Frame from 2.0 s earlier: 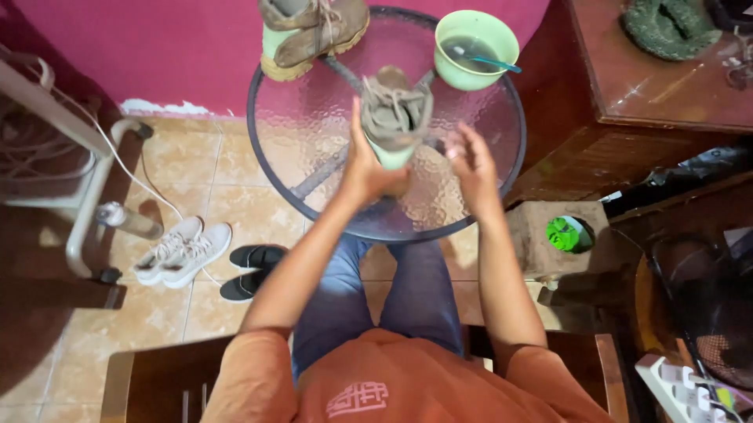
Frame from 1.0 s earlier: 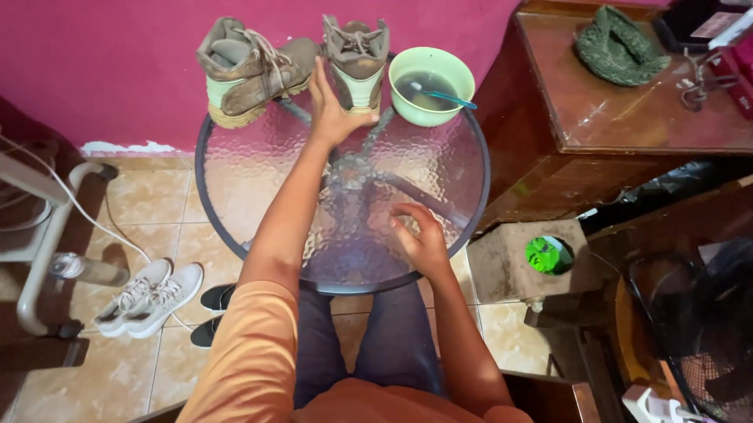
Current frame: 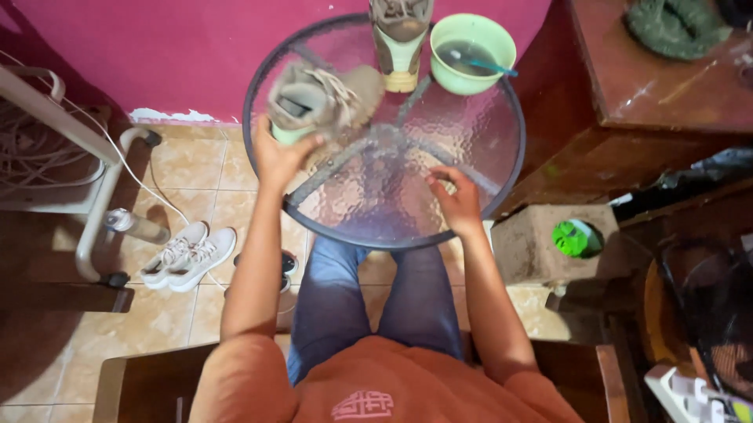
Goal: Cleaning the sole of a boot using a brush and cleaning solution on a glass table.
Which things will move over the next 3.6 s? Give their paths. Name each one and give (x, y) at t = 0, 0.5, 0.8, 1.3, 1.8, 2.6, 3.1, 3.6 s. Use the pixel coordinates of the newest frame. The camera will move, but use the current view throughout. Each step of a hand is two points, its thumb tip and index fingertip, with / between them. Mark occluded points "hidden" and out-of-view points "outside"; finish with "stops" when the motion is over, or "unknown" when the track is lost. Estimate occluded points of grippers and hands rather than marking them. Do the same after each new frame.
brown and green boot: (320, 101) (388, 159) (385, 177) (384, 176) (383, 177) (378, 169) (381, 178) (382, 179)
beige shoelace: (339, 90) (339, 90) (406, 131) (417, 128) (421, 127) (376, 125) (400, 129) (395, 123)
left hand: (323, 140)/(287, 119) (385, 197)/(338, 164) (379, 128)/(397, 109) (394, 137)/(403, 129) (394, 135)/(398, 131) (305, 60)/(262, 27) (387, 123)/(392, 118) (379, 120)/(383, 117)
right hand: (429, 179)/(430, 169) (437, 180)/(442, 160) (422, 157)/(421, 145) (454, 112)/(461, 101) (614, 38)/(665, 19) (406, 148)/(393, 126) (407, 147)/(398, 135) (411, 131)/(411, 125)

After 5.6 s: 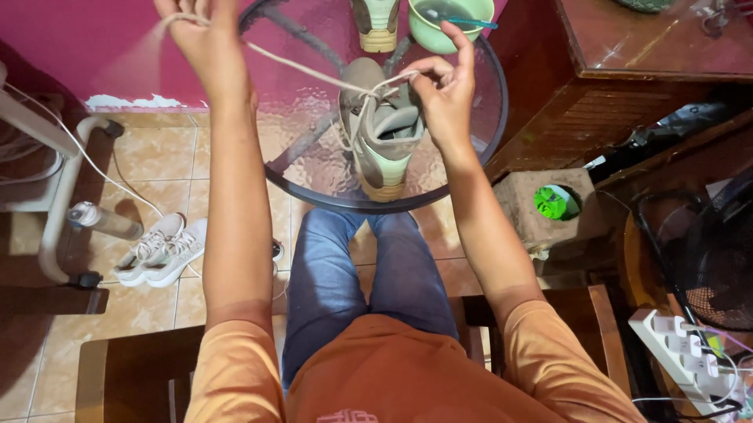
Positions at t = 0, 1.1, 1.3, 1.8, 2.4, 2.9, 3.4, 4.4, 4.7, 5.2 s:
beige shoelace: (367, 90) (381, 96) (381, 98) (378, 98) (377, 98) (379, 90) (373, 90) (385, 90) (393, 85) (402, 92)
right hand: (411, 74)/(440, 27) (488, 90)/(485, 75) (452, 115)/(461, 78) (391, 95)/(391, 102) (398, 93)/(391, 92) (391, 81)/(391, 89) (398, 72)/(400, 60) (429, 75)/(434, 65) (437, 58)/(440, 58) (452, 113)/(450, 86)

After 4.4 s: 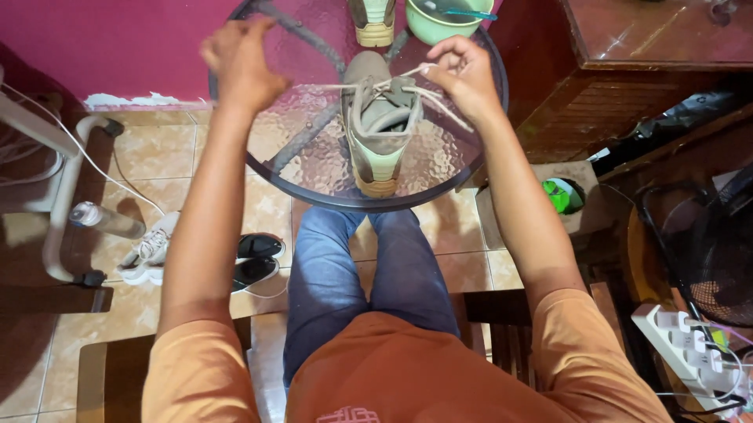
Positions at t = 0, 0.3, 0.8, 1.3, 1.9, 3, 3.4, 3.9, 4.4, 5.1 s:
brown and green boot: (380, 125) (380, 124) (380, 122) (378, 125) (380, 112) (381, 114) (391, 110) (388, 131) (393, 120) (374, 75)
beige shoelace: (382, 85) (390, 79) (400, 86) (378, 81) (368, 87) (381, 89) (387, 89) (412, 100) (440, 128) (382, 57)
left hand: (291, 75)/(274, 22) (377, 110)/(365, 61) (374, 90)/(363, 81) (376, 93)/(377, 86) (342, 7)/(342, 9) (417, 118)/(385, 115) (401, 19)/(366, 31) (414, 74)/(414, 74) (360, 92)/(377, 85) (346, 108)/(360, 94)
right hand: (426, 68)/(432, 57) (435, 50)/(438, 50) (451, 107)/(449, 79) (399, 73)/(388, 76) (414, 121)/(404, 100) (414, 159)/(391, 149) (418, 141)/(401, 128) (418, 131)/(412, 114) (497, 173)/(476, 176) (395, 86)/(398, 86)

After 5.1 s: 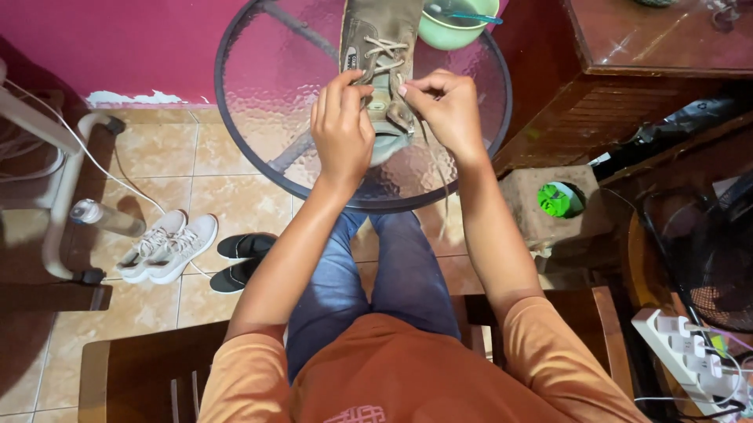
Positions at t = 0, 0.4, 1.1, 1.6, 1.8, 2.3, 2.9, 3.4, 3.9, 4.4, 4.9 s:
brown and green boot: (382, 76) (383, 79) (398, 136) (398, 138) (396, 137) (397, 136) (396, 136) (394, 132) (391, 131) (390, 131) (386, 125)
beige shoelace: (389, 59) (392, 61) (396, 108) (396, 108) (395, 109) (397, 107) (397, 107) (391, 104) (391, 101) (389, 100) (385, 96)
left hand: (353, 108)/(367, 95) (355, 118)/(371, 98) (377, 93)/(383, 109) (376, 107)/(384, 104) (370, 105)/(381, 99) (370, 113)/(376, 103) (375, 112)/(358, 131) (351, 115)/(357, 113) (359, 79)/(361, 93) (347, 108)/(343, 104) (321, 75)/(311, 73)
right hand: (402, 87)/(405, 88) (418, 80)/(421, 90) (422, 105)/(414, 91) (422, 109)/(412, 78) (438, 112)/(416, 89) (438, 116)/(424, 117) (426, 107)/(430, 132) (434, 117)/(430, 113) (433, 84)/(438, 95) (436, 101)/(447, 104) (454, 84)/(461, 90)

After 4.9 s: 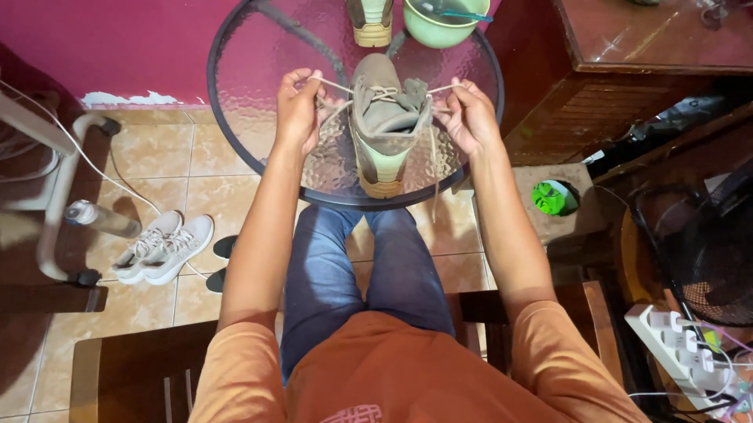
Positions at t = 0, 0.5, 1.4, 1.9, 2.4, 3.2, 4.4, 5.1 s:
brown and green boot: (386, 125) (386, 125) (386, 125) (386, 125) (385, 121) (386, 100) (382, 121) (384, 109)
beige shoelace: (384, 94) (381, 91) (382, 95) (383, 92) (383, 92) (383, 92) (400, 97) (386, 100)
left hand: (319, 73)/(310, 71) (281, 68)/(282, 72) (244, 73)/(241, 87) (300, 121)/(296, 74) (349, 117)/(352, 110) (422, 135)/(409, 112) (387, 134)/(392, 111) (413, 153)/(412, 139)
right hand: (452, 82)/(459, 88) (482, 73)/(472, 86) (478, 74)/(472, 113) (462, 115)/(468, 70) (428, 116)/(429, 119) (416, 127)/(422, 125) (417, 105)/(413, 101) (396, 102)/(395, 101)

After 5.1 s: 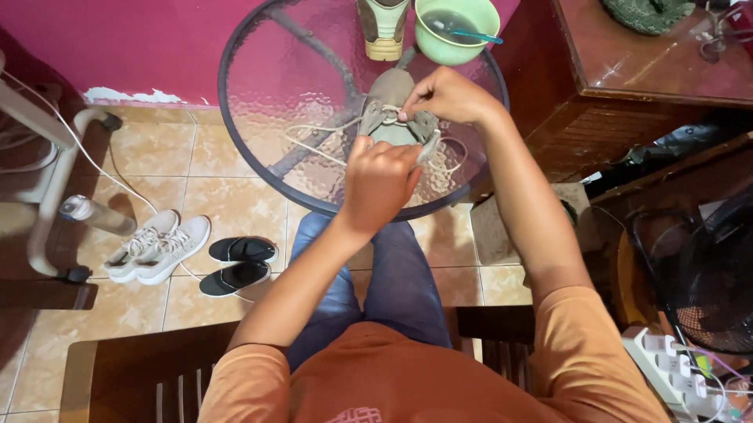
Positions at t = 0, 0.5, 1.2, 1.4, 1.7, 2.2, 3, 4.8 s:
brown and green boot: (392, 123) (387, 125) (384, 124) (383, 124) (370, 127) (381, 126) (383, 126) (390, 147)
beige shoelace: (393, 114) (395, 101) (390, 102) (397, 104) (353, 135) (393, 110) (433, 131) (398, 111)
left hand: (418, 168)/(418, 154) (413, 172)/(403, 176) (400, 170)/(402, 181) (397, 168)/(402, 181) (402, 168)/(405, 178) (397, 167)/(404, 183) (417, 174)/(403, 182) (393, 72)/(395, 71)
right hand: (403, 117)/(401, 115) (396, 82)/(404, 83) (404, 71)/(398, 76) (439, 79)/(436, 36) (387, 123)/(395, 117) (422, 80)/(431, 63) (458, 88)/(480, 81) (442, 131)/(435, 134)

